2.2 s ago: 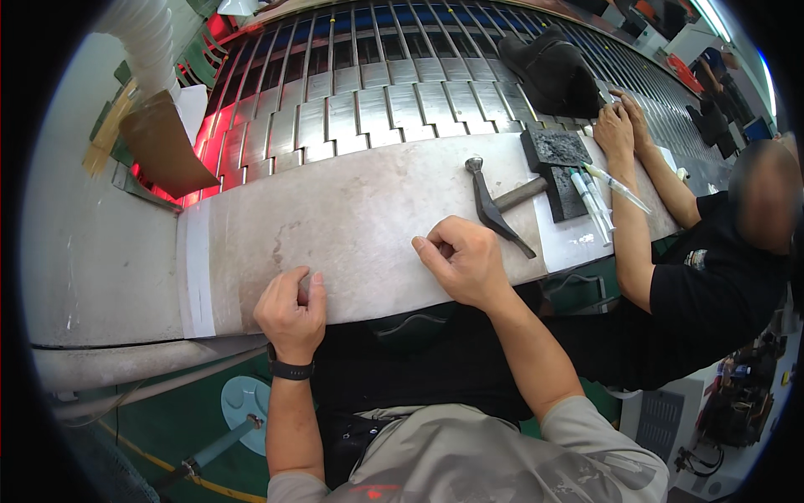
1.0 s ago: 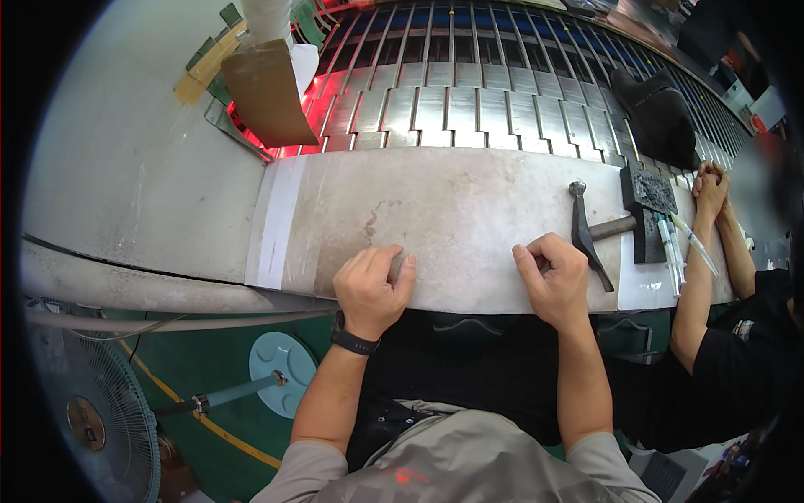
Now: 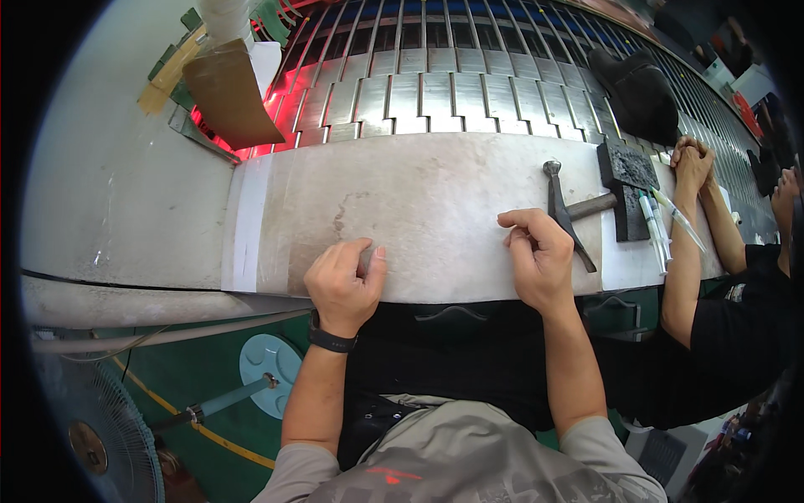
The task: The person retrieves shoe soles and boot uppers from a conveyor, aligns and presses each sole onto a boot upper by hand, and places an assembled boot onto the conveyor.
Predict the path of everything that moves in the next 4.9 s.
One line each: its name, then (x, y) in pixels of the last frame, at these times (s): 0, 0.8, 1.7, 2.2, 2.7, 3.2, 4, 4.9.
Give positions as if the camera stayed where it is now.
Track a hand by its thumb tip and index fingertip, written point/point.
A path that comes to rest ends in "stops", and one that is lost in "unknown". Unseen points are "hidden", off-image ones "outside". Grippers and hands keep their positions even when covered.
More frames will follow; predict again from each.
black rubber shoe sole: hidden hidden hidden hidden hidden hidden (351, 99) (444, 234)
left hand: (378, 245)/(370, 241) (374, 245)/(365, 242) (365, 243)/(356, 240) (358, 100)/(331, 100) (279, 79)/(251, 86) (235, 97)/(212, 109) (327, 99)/(329, 60) (417, 232)/(385, 197)
right hand: (516, 227)/(507, 228) (521, 238)/(508, 245) (517, 239)/(503, 247) (520, 250)/(508, 255) (520, 276)/(515, 271) (531, 290)/(520, 272) (512, 256)/(503, 261) (512, 222)/(504, 221)

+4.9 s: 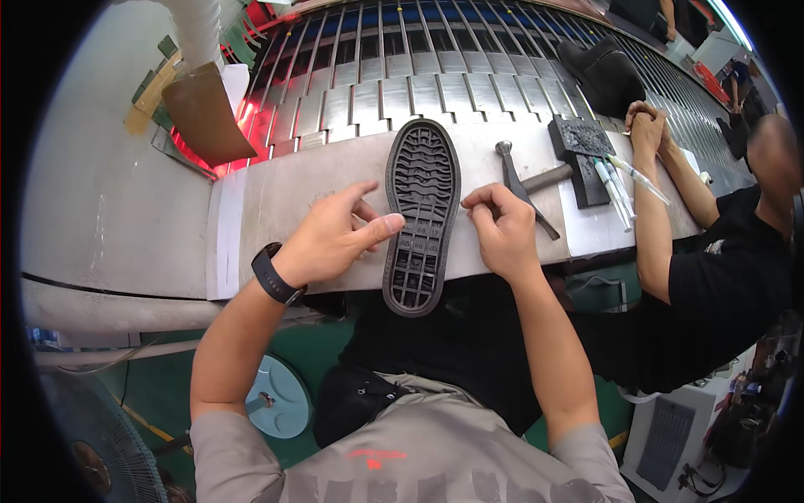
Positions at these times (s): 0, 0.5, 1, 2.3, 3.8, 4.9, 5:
black rubber shoe sole: (420, 214) (423, 203) (396, 134) (371, 214) (391, 193) stops
left hand: (393, 208)/(369, 184) (399, 111)/(392, 106) (355, 129)/(361, 88) (337, 109)/(347, 122) (252, 45)/(246, 45) (284, 24)/outside (280, 22)/outside
right hand: (479, 201)/(472, 200) (449, 168)/(464, 143) (485, 113)/(447, 68) (454, 189)/(463, 189) (424, 243)/(424, 206) (454, 255)/(458, 238) (463, 274)/(467, 258)

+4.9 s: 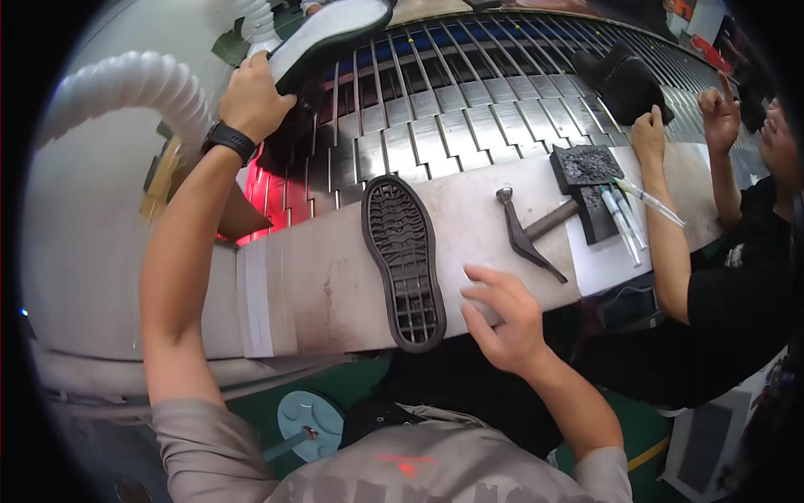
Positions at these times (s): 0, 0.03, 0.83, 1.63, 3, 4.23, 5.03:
black rubber shoe sole: (404, 260) (404, 260) (404, 260) (404, 260) (404, 260) (379, 372) (371, 354)
black suede boot upper: (301, 82) (295, 82) (448, 364) (520, 397) (521, 391) (510, 367) (460, 422)
left hand: (284, 88)/(263, 53) (278, 88)/(252, 54) (385, 449)/(401, 374) (513, 391)/(487, 306) (528, 359)/(518, 303) (285, 326)/(358, 324) (298, 432)/(374, 280)
right hand: (464, 305)/(467, 289) (473, 322)/(475, 308) (475, 406)/(465, 387) (547, 343)/(495, 333) (540, 335)/(498, 307) (531, 322)/(485, 329) (477, 391)/(442, 385)

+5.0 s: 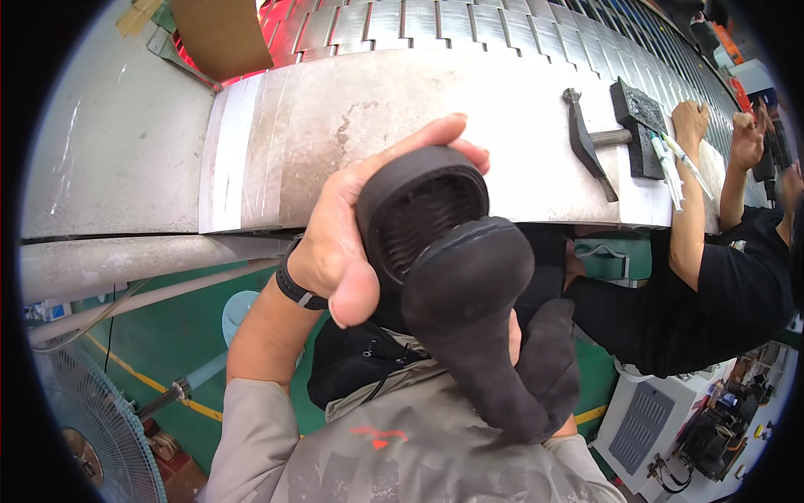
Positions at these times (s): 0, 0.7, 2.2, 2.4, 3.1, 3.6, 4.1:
black rubber shoe sole: (415, 211) (432, 221) (445, 189) (453, 186) (494, 185) (496, 207) (507, 214)
black suede boot upper: (477, 333) (471, 334) (470, 317) (471, 317) (464, 310) (516, 310) (520, 315)
left hand: (326, 313)/(442, 115) (402, 376)/(487, 166) (417, 185)/(490, 143) (438, 147)/(496, 148) (487, 191)/(505, 158) (505, 298)/(526, 138) (495, 244)/(529, 163)
right hand: (503, 295)/(459, 283) (486, 295)/(454, 294) (477, 280)/(445, 283) (486, 279)/(446, 280) (487, 275)/(443, 268) (501, 284)/(453, 281) (477, 295)/(434, 304)

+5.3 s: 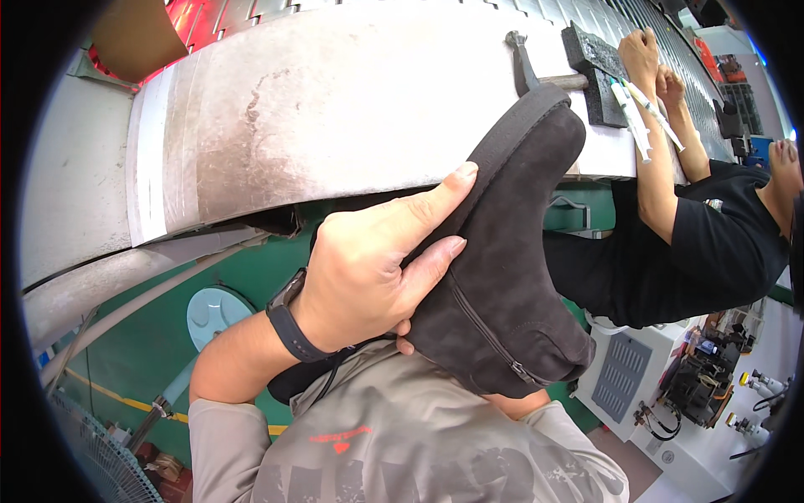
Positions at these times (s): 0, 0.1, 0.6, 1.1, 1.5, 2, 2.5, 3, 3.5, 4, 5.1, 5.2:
black rubber shoe sole: (490, 157) (491, 158) (485, 147) (505, 123) (493, 151) outside (564, 3) outside outside outside outside outside
black suede boot upper: (502, 283) (503, 283) (505, 279) (485, 300) (473, 300) (397, 120) (475, 13) outside outside (392, 60) (362, 55) (359, 55)
left hand: (451, 237)/(476, 163) (451, 238)/(479, 164) (443, 236)/(469, 163) (495, 257)/(494, 35) (463, 277)/(487, 82) (531, 73)/outside (474, 62)/outside (464, 52)/outside (470, 57)/outside (434, 18)/outside (420, 8)/outside (422, 18)/outside
right hand: (475, 235)/(411, 237) (477, 231)/(412, 233) (492, 200)/(420, 199) (522, 256)/(464, 202) (504, 270)/(470, 226) (411, 111)/(481, 69) unknown

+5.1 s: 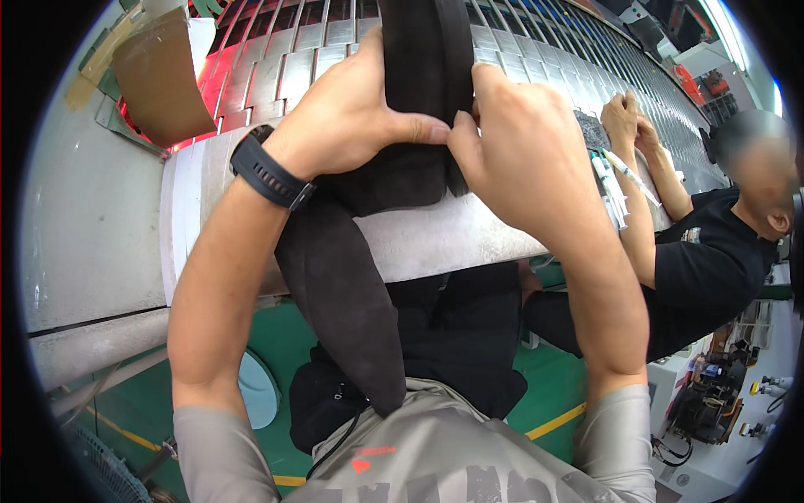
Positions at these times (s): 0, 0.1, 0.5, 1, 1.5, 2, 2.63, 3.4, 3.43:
black rubber shoe sole: (457, 82) (462, 86) (513, 112) (496, 131) (506, 76) (514, 108) (497, 133) (515, 142) (515, 143)
black suede boot upper: (396, 174) (396, 179) (421, 192) (419, 187) (419, 186) (451, 137) (452, 134) (462, 140) (461, 141)
left hand: (443, 130)/(410, 28) (447, 145)/(422, 31) (463, 173)/(465, 51) (459, 161)/(460, 54) (459, 166)/(458, 56) (456, 171)/(447, 53) (452, 167)/(441, 56) (457, 191)/(440, 55) (457, 189)/(438, 54)
right hand: (450, 110)/(489, 107) (459, 109)/(503, 114) (542, 46)/(511, 111) (471, 77)/(511, 118) (477, 88)/(514, 121) (516, 42)/(524, 102) (490, 41)/(535, 82) outside/(539, 49) outside/(546, 48)

